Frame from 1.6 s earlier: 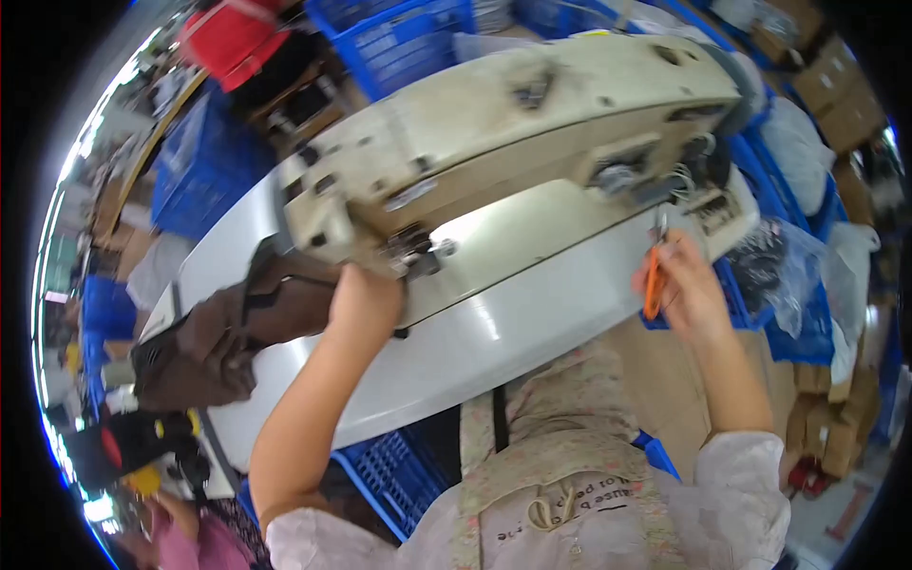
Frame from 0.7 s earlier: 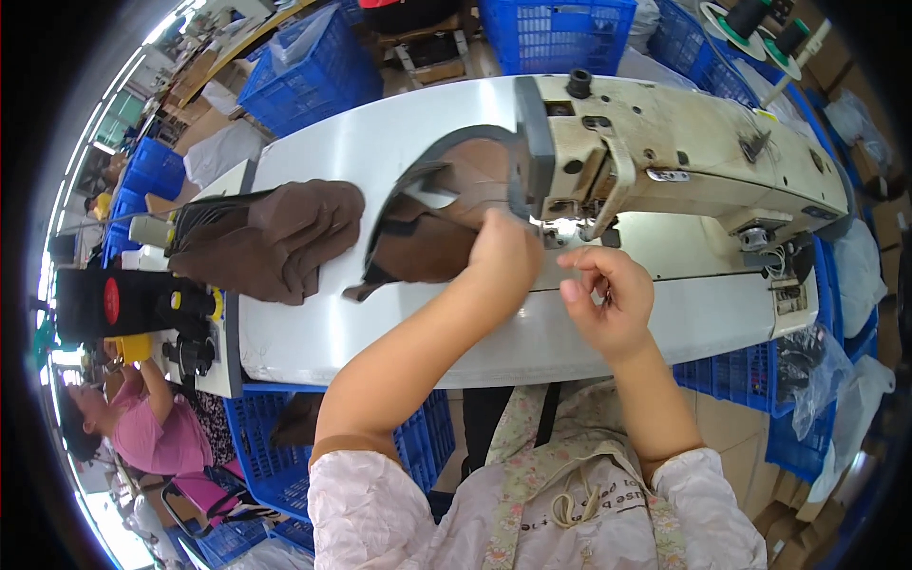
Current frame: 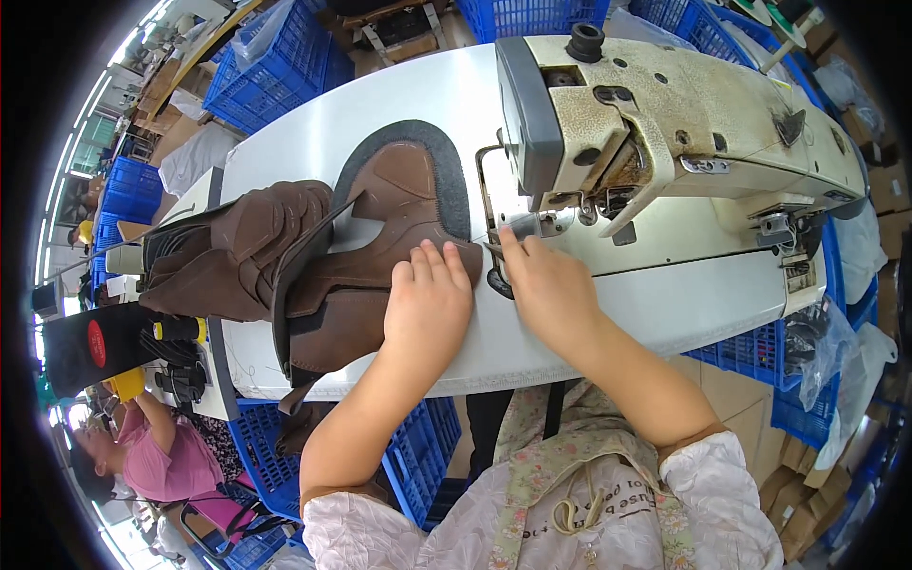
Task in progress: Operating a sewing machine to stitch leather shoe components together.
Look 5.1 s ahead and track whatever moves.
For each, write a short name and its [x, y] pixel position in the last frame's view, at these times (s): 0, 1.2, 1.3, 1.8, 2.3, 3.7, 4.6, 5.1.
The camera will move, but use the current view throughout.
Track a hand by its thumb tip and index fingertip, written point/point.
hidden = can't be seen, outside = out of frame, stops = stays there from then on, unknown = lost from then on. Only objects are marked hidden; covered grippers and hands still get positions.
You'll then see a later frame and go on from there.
orange-handled thread snips: [497, 252] [533, 264] [535, 270] [581, 386] [531, 424] [540, 375] [567, 364] [560, 347]
brown shoe upper with black rim: [373, 264] [374, 269] [372, 271] [341, 359] [339, 391] [357, 525] hidden hidden
left hand: [441, 302]/[443, 245] [447, 300]/[448, 255] [445, 307]/[445, 257] [267, 439]/[249, 400] [266, 500]/[231, 450] [363, 500]/[345, 494] [313, 405]/[300, 398] [219, 257]/[210, 245]
right hand: [514, 269]/[509, 234] [539, 282]/[540, 241] [538, 287]/[540, 245] [549, 380]/[558, 318] [534, 426]/[509, 404] [545, 331]/[519, 311] [567, 329]/[554, 302] [556, 360]/[548, 326]

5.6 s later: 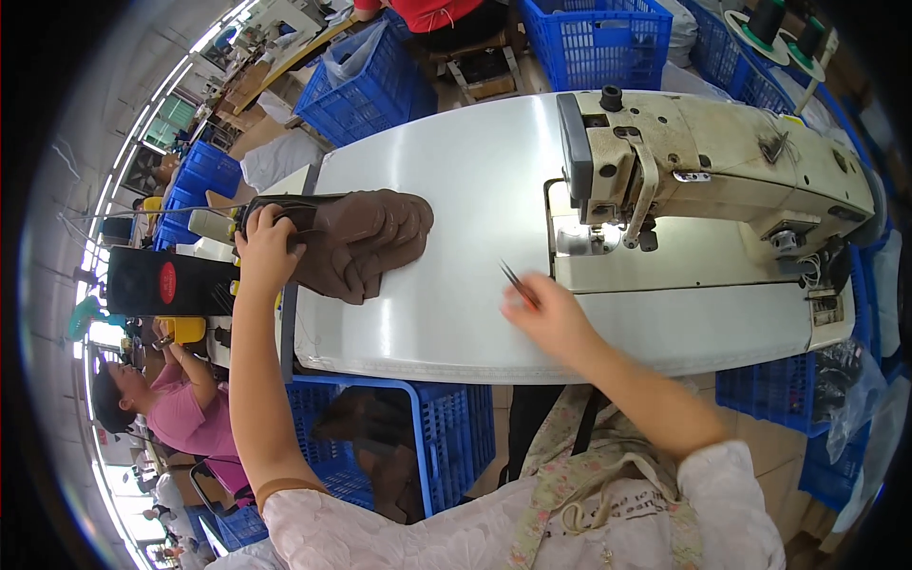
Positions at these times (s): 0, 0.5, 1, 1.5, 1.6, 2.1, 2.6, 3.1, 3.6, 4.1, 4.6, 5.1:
orange-handled thread snips: [523, 289] [419, 214] [522, 317] [826, 316] stops
brown shoe upper with round dial: [339, 235] [307, 227] [259, 208] [459, 301] [458, 297] [463, 293] [467, 292] [439, 291] [497, 314] [527, 359] [520, 320] [525, 314]
curved black strip: hidden hidden hidden [848, 264] [848, 264] [835, 265] [862, 245] hidden [695, 327] [690, 339] [683, 327] [672, 340]
left hand: [297, 246]/[292, 231] [247, 241]/[240, 228] [234, 285]/[234, 258] [471, 347]/[471, 338] [467, 340]/[466, 330] [465, 335]/[465, 326] [468, 330]/[468, 321] [453, 345]/[463, 324] [530, 403]/[541, 384] [576, 458]/[615, 444] [541, 337]/[560, 289] [547, 340]/[577, 287]
right hand: [504, 308]/[512, 293] [395, 225]/[411, 223] [505, 323]/[504, 309] [815, 328]/[814, 306] [816, 326]/[815, 305] [827, 239]/[833, 240] [855, 236]/[863, 239] [897, 331]/[895, 314] [658, 370]/[636, 343] [643, 352]/[637, 346] [641, 344]/[629, 340] [661, 352]/[662, 331]

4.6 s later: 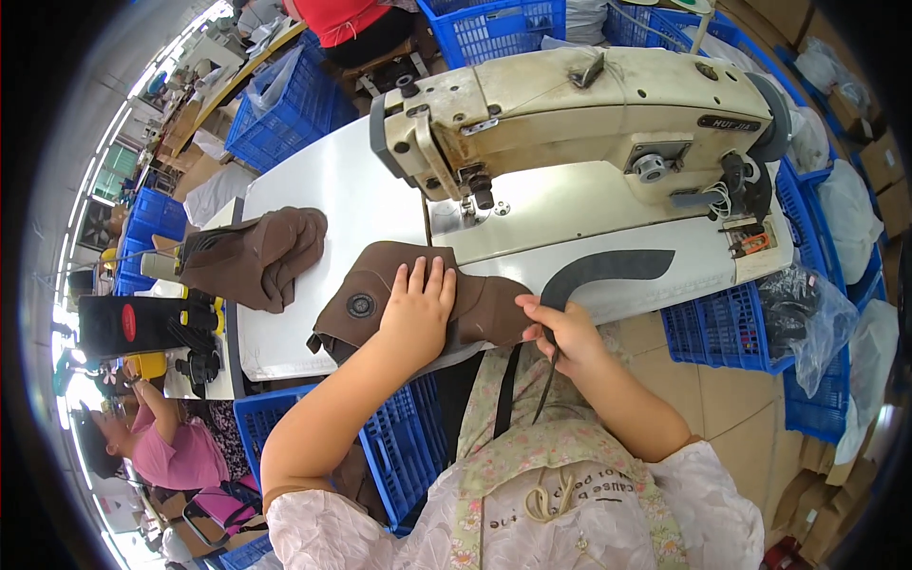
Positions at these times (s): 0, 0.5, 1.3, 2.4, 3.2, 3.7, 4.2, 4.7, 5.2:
brown shoe upper with round dial: [420, 304] [427, 295] [435, 305] [449, 290] [444, 286] [443, 285] [445, 284] [445, 274] [437, 272]
curved black strip: [564, 279] [553, 294] [535, 230] [585, 230] [515, 246] [568, 259] [565, 256] [566, 250] [564, 246]
left hand: [434, 314]/[444, 267] [443, 316]/[461, 262] [450, 332]/[462, 275] [466, 316]/[478, 258] [470, 305]/[493, 251] [466, 299]/[476, 247] [468, 303]/[477, 250] [468, 290]/[479, 237] [464, 284]/[478, 232]
right hand: [529, 304]/[521, 304] [553, 309]/[554, 289] [537, 244]/[545, 218] [585, 255]/[599, 220] [514, 289]/[524, 250] [489, 290]/[505, 251] [489, 291]/[505, 252] [489, 278]/[504, 242] [488, 269]/[504, 233]

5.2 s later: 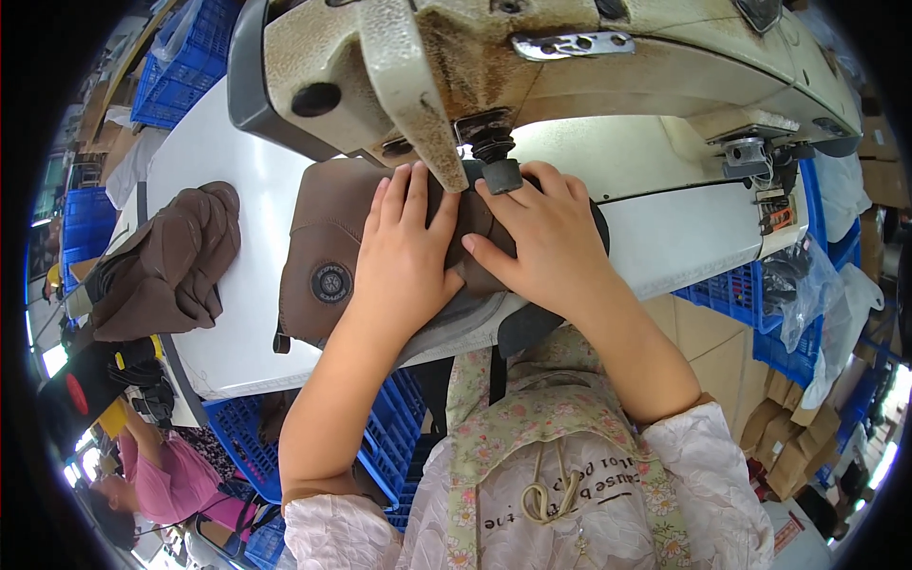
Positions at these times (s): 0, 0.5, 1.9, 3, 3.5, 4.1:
brown shoe upper with round dial: [399, 254] [389, 247] [391, 248] [389, 252] [389, 248] [372, 227]
curved black strip: [598, 228] [597, 221] [597, 221] [593, 225] [542, 303] [534, 295]
left hand: [438, 260]/[452, 187] [437, 255]/[448, 182] [440, 245]/[449, 178] [428, 245]/[444, 172] [434, 256]/[456, 190] [426, 239]/[457, 178]

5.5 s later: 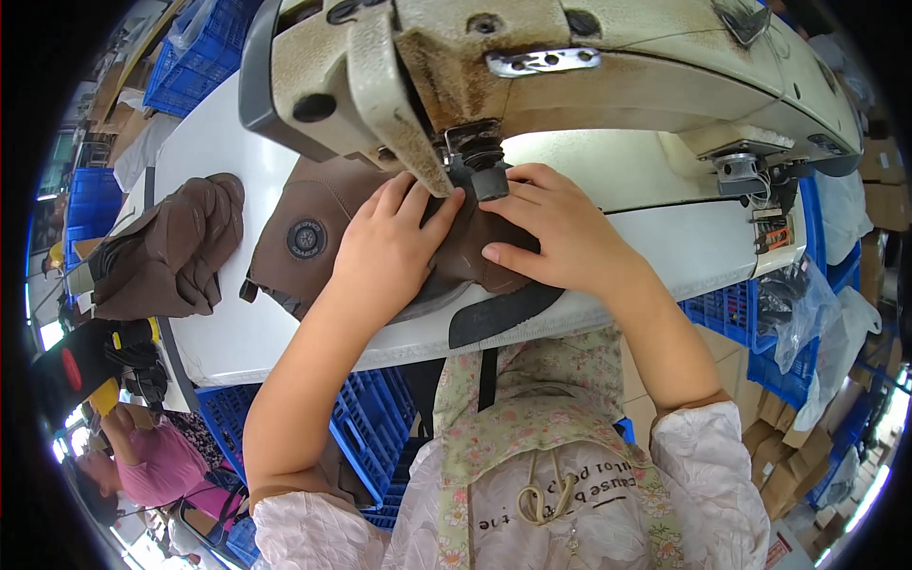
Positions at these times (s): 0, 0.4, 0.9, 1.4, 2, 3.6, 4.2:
brown shoe upper with round dial: [370, 228] [360, 216] [349, 189] [359, 189] [353, 180] [350, 157] [345, 161]
curved black strip: [530, 299] [515, 301] [480, 298] [524, 251] [497, 270] [440, 276] [437, 269]
left hand: [417, 242]/[462, 193] [411, 233]/[448, 188] [380, 215]/[435, 178] [466, 276]/[461, 202] [436, 244]/[449, 202] [392, 239]/[427, 210] [391, 242]/[429, 213]
right hand: [493, 253]/[494, 209] [486, 251]/[487, 207] [456, 251]/[468, 201] [527, 208]/[509, 185] [514, 229]/[494, 205] [476, 279]/[463, 258] [461, 298]/[450, 279]

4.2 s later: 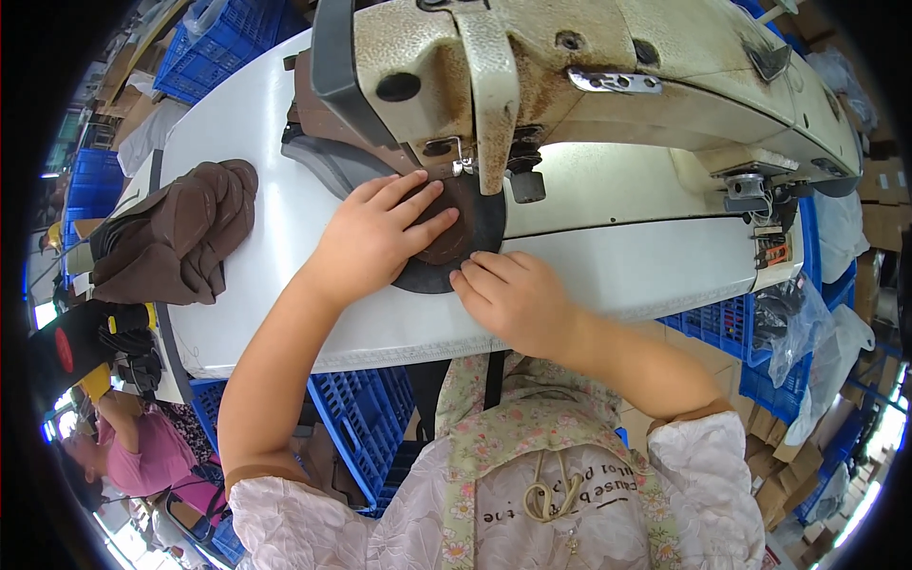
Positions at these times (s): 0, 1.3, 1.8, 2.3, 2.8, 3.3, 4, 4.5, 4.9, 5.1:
brown shoe upper with round dial: [368, 154] [370, 149] [370, 142] [352, 134] [331, 126] [314, 127] [304, 153] [320, 165] [341, 176] [327, 228]
curved black strip: [453, 268] [454, 269] [442, 259] [437, 238] [442, 215] [443, 210] [456, 201] [418, 219] [424, 222] [424, 228]
left hand: [408, 239]/[449, 212] [412, 236]/[445, 207] [403, 219]/[444, 188] [407, 198]/[439, 168] [407, 187]/[439, 160] [414, 183]/[427, 165] [416, 184]/[421, 171] [329, 234]/[321, 185] [300, 192]/[314, 179] [309, 203]/[305, 199]
right hand: [475, 298]/[465, 279] [473, 305]/[464, 286] [470, 290]/[461, 270] [465, 268]/[458, 250] [468, 247]/[469, 238] [476, 232]/[472, 218] [487, 218]/[486, 211] [469, 237]/[465, 218] [470, 240]/[469, 224] [468, 239]/[471, 226]

